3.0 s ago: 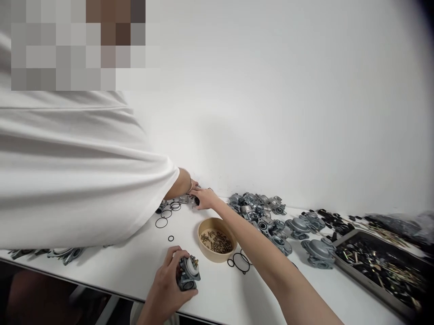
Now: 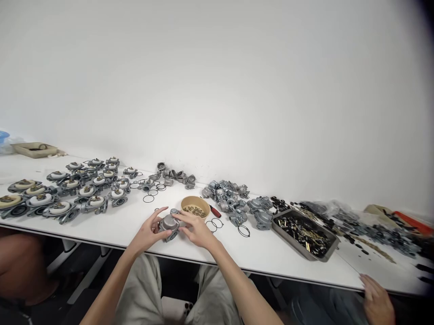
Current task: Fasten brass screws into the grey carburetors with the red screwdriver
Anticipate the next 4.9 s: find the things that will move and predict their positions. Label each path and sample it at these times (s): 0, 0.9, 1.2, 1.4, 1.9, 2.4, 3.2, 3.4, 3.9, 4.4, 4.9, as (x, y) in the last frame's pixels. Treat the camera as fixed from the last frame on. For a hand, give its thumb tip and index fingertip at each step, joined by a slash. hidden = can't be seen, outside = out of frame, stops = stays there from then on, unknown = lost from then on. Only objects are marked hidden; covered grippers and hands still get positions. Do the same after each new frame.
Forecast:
small brass screws: hidden hidden hidden hidden hidden hidden (189, 217) (183, 220) (181, 221) (180, 222) (186, 217)
left hand: (171, 228)/(168, 209) (173, 234)/(171, 213) (173, 235)/(171, 213) (173, 236)/(170, 213) (172, 237)/(171, 213) (172, 234)/(170, 215) (174, 235)/(171, 220) stops
right hand: (180, 228)/(172, 213) (190, 209)/(192, 208) (189, 209)/(192, 210) (188, 209)/(190, 209) (187, 210)/(190, 209) (188, 210)/(191, 208) (192, 216)/(188, 219) (189, 222)/(184, 224) (187, 222)/(183, 227) (185, 224)/(182, 230) (191, 218)/(189, 223)

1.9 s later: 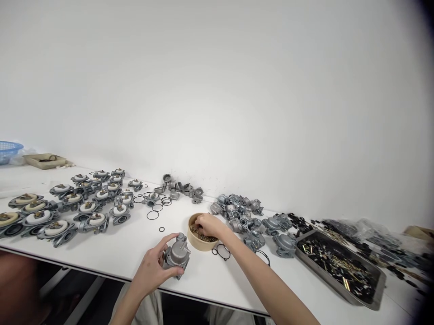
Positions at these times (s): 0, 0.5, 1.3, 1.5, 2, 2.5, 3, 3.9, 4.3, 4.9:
small brass screws: hidden hidden (198, 242) (192, 245) (189, 247) (188, 248) (196, 243) hidden hidden hidden
left hand: (179, 267)/(178, 235) (178, 264)/(177, 237) (181, 265)/(177, 245) (182, 263)/(177, 245) (183, 263)/(177, 245) (184, 262)/(177, 245) (182, 262)/(177, 245) (182, 262)/(173, 239) (182, 263)/(174, 237) (183, 264)/(177, 240)
right hand: (195, 230)/(198, 229) (197, 230)/(199, 228) (202, 241)/(197, 245) (199, 248)/(193, 251) (196, 248)/(192, 254) (194, 252)/(190, 259) (201, 245)/(199, 251) (171, 241)/(169, 240) (170, 243)/(169, 238) (170, 247)/(173, 238)

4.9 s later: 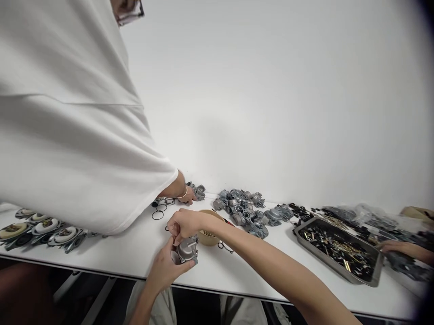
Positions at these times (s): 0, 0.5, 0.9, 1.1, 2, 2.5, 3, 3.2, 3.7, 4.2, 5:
grey carburetor body with white float: (182, 255) (185, 256) (186, 256) stops
grey metal carburetor bowl cover: (188, 246) (189, 248) (189, 248) (190, 249) (195, 247) (200, 254) stops
red-handled screwdriver: (227, 223) (227, 223) (227, 223) (229, 225) (258, 246) (238, 254) (235, 257) stops
left hand: (191, 260)/(184, 237) (191, 265)/(188, 240) (190, 264)/(187, 245) (191, 263)/(188, 242) (199, 262)/(192, 244) (199, 264)/(200, 243) (198, 265)/(199, 244) (198, 266)/(200, 244) (198, 268)/(200, 242) (197, 264)/(196, 244) (196, 264)/(195, 244)
right hand: (178, 245)/(180, 236) (179, 245)/(182, 239) (221, 213)/(223, 216) (232, 221)/(231, 222) (268, 246)/(267, 245) (243, 245)/(248, 249) (238, 248)/(243, 252) (237, 248)/(242, 251) (240, 252)/(243, 253) (242, 255)/(245, 256) (238, 254)/(239, 249)

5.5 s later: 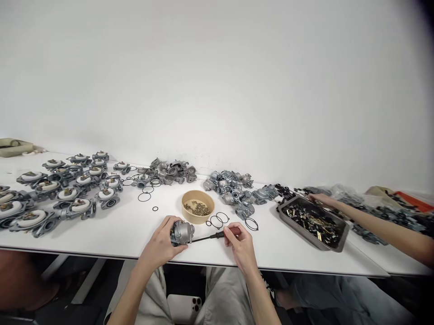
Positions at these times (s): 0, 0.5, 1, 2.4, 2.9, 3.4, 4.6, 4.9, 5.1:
left hand: (183, 242)/(182, 223) (183, 241)/(183, 224) (183, 243)/(182, 225) (185, 243)/(184, 225) (184, 234)/(184, 227) (183, 233)/(183, 227) stops
right hand: (225, 228)/(227, 230) (225, 229)/(226, 227) (226, 228)/(227, 229) (225, 227)/(226, 229) (223, 231)/(223, 232) (223, 231)/(221, 234) (220, 235)/(219, 235) (225, 233)/(218, 231) (223, 230)/(220, 235)

